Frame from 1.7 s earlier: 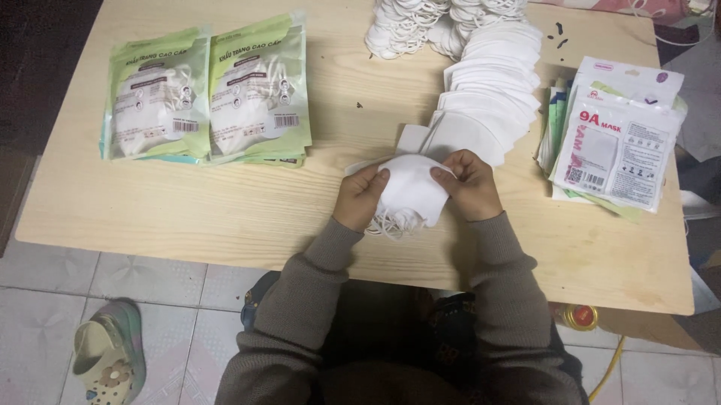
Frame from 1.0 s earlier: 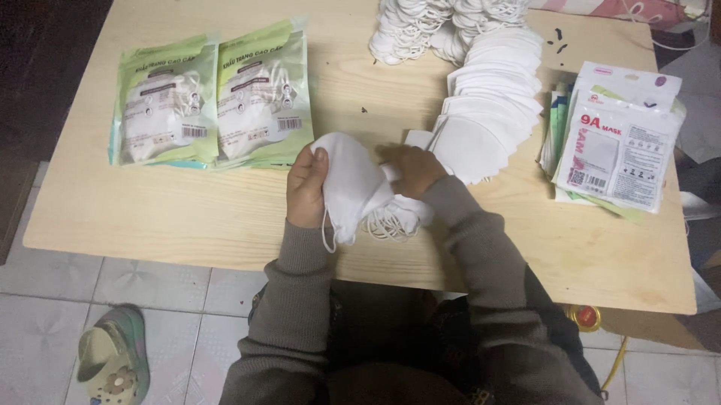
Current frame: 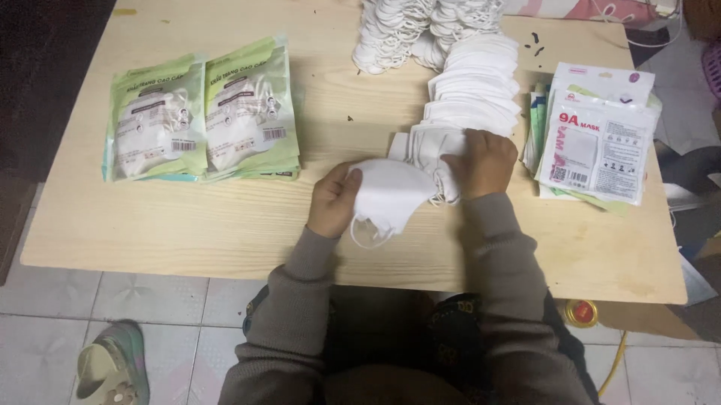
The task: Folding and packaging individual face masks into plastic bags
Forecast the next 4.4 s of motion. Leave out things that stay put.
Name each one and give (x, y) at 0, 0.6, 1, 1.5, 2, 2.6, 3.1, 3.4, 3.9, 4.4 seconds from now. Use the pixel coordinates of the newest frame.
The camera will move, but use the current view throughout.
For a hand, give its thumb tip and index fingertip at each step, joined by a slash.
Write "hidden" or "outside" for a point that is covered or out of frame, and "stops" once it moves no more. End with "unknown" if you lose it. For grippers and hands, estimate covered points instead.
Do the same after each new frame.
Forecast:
stack of white face masks: (389, 196) (387, 197) (395, 211) (399, 208) (392, 203) (396, 206) (396, 200) (395, 199) (392, 198) (384, 195)
white folded face mask: (448, 158) (453, 196) (406, 209) hidden hidden hidden hidden hidden hidden hidden
white folded face mask: hidden hidden hidden hidden (446, 165) (411, 202) hidden hidden hidden hidden
white folded face mask: hidden hidden hidden hidden hidden hidden (438, 156) (440, 158) (453, 163) (473, 178)
left hand: (354, 169)/(363, 160) (370, 178)/(376, 172) (381, 187)/(391, 184) (386, 191)/(393, 187) (377, 183)/(382, 178) (375, 178)/(381, 171) (373, 178)/(377, 171) (371, 179)/(376, 172) (369, 177)/(374, 169) (365, 173)/(369, 165)
right hand: (447, 157)/(467, 133) (459, 176)/(464, 169) (405, 190)/(407, 181) (429, 164)/(431, 159) (466, 154)/(472, 148) (421, 180)/(427, 174) (447, 156)/(468, 129) (448, 161)/(470, 140) (464, 153)/(478, 142) (498, 168)/(507, 153)

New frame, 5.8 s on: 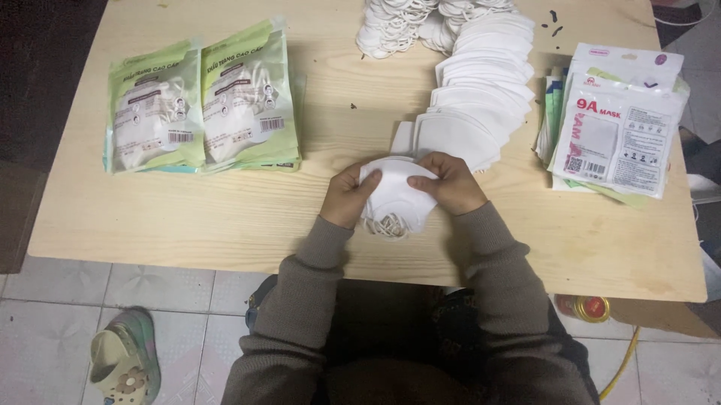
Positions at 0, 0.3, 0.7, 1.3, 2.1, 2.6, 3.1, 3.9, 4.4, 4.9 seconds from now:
white folded face mask: hidden (444, 143) (451, 147) (433, 181) hidden hidden hidden hidden hidden hidden
white folded face mask: hidden hidden hidden hidden (444, 140) (452, 146) (469, 135) hidden hidden hidden
right hand: (408, 179)/(414, 170) (460, 146)/(475, 130) (479, 145)/(485, 138) (448, 158)/(457, 147) (432, 157)/(446, 145) (477, 145)/(488, 136) (505, 131)/(514, 128) (466, 151)/(484, 135) (486, 143)/(489, 141) (479, 150)/(484, 138)

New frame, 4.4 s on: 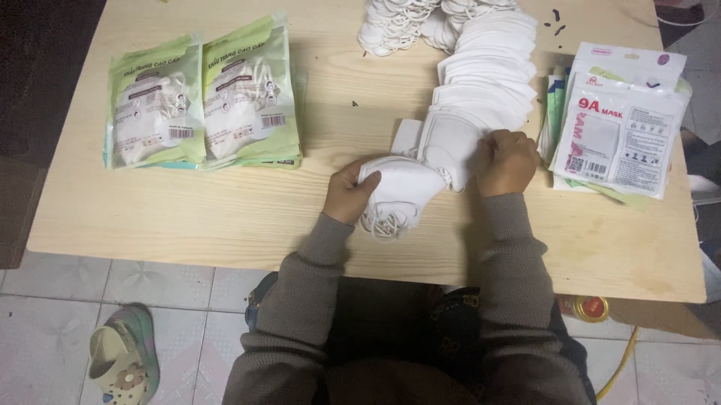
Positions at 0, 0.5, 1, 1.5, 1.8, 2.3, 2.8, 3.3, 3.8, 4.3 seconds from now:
stack of white face masks: (400, 195) (400, 194) (400, 194) (400, 195) (400, 194) (398, 196) (390, 194) (395, 194) (388, 224) (392, 213)
white folded face mask: (451, 146) (452, 146) (451, 145) (452, 146) (477, 136) (414, 189) hidden hidden hidden hidden
white folded face mask: hidden hidden hidden hidden hidden (452, 132) (442, 172) hidden hidden hidden
left hand: (379, 169)/(381, 157) (378, 170)/(380, 158) (378, 170)/(379, 158) (380, 169)/(381, 157) (379, 171)/(380, 159) (370, 164)/(376, 160) (376, 170)/(377, 161) (380, 176)/(370, 154) (373, 189)/(370, 174) (348, 186)/(372, 183)
right hand: (488, 144)/(491, 141) (480, 151)/(486, 138) (484, 143)/(483, 144) (481, 141)/(486, 136) (517, 124)/(528, 119) (433, 166)/(431, 157) (466, 150)/(468, 146) (434, 167)/(424, 154) (415, 222)/(408, 196) (388, 223)/(403, 188)

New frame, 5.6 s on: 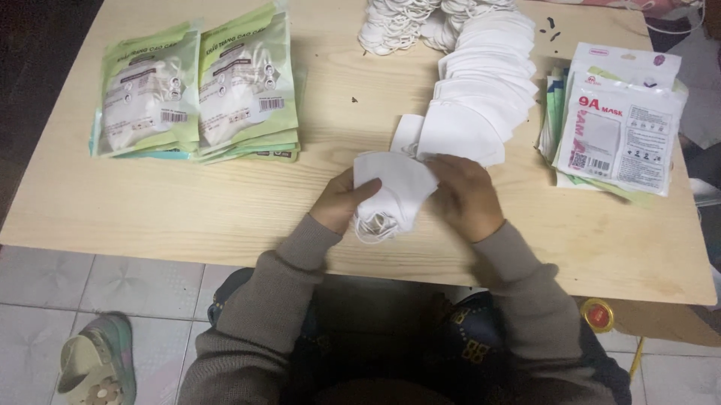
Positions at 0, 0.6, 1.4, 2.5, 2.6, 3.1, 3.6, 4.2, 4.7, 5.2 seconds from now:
stack of white face masks: (391, 192) (402, 171) (379, 214) (383, 213) stops
left hand: (380, 179)/(383, 168) (360, 160)/(350, 146) (356, 155)/(382, 177) (362, 155)/(380, 167) (360, 157)/(378, 168) (360, 155)/(389, 164) (365, 155)/(392, 164) (368, 153)/(387, 165) (368, 151)/(393, 163) (373, 150)/(403, 161)
right hand: (438, 182)/(421, 161) (407, 190)/(420, 170) (400, 224)/(393, 201) (388, 232)/(389, 209) (391, 231)/(391, 206) (396, 218)/(388, 202) (405, 208)/(400, 184) (396, 223)/(395, 201) (392, 246)/(393, 198) (405, 210)/(398, 182)

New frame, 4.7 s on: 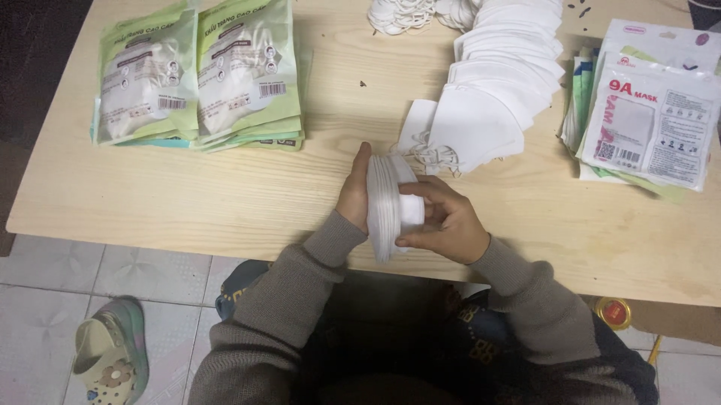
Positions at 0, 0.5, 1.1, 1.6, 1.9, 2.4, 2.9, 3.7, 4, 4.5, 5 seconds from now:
stack of white face masks: (392, 206) (392, 204) (394, 206) (396, 206) (395, 206) (397, 207) (399, 208) (399, 207) (397, 207) (416, 173) (420, 178)
left hand: (373, 140)/(401, 153) (379, 138)/(412, 150) (377, 144)/(403, 153) (372, 146)/(396, 155) (375, 145)/(401, 155) (376, 146)/(395, 155) (378, 143)/(397, 151) (378, 145)/(397, 157) (391, 150)/(387, 153) (413, 199)/(403, 175) (416, 203)/(405, 172)
right hand: (397, 243)/(400, 191) (412, 204)/(406, 174) (416, 202)/(415, 159) (402, 216)/(401, 187) (413, 202)/(408, 172) (405, 213)/(403, 186) (404, 214)/(404, 182) (411, 208)/(407, 183) (408, 205)/(421, 162) (443, 186)/(467, 144) (435, 202)/(452, 145)

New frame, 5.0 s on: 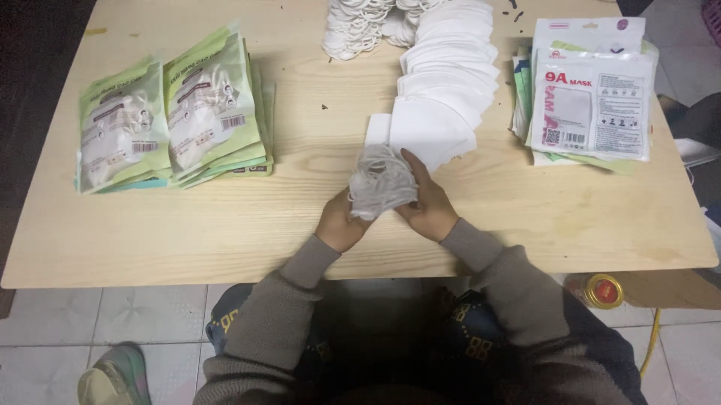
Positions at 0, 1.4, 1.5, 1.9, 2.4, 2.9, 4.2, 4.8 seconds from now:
stack of white face masks: (381, 183) (254, 153) (254, 153) (242, 161) (212, 178) (359, 191) (392, 208) (387, 206)
white 9A mask plastic bag: (590, 107) (585, 109) (585, 109) (557, 116) (339, 243) (330, 255) (330, 255) (310, 235)
left hand: (381, 208)/(369, 181) (282, 187)/(286, 155) (282, 187)/(286, 157) (268, 195)/(275, 163) (245, 209)/(243, 186) (356, 229)/(365, 208) (381, 219)/(372, 201) (346, 209)/(346, 197)
right hand: (395, 203)/(404, 149) (578, 155)/(565, 143) (579, 150)/(575, 143) (556, 127)/(555, 81) (316, 185)/(318, 142) (388, 214)/(372, 196) (397, 224)/(389, 204) (393, 224)/(390, 201)

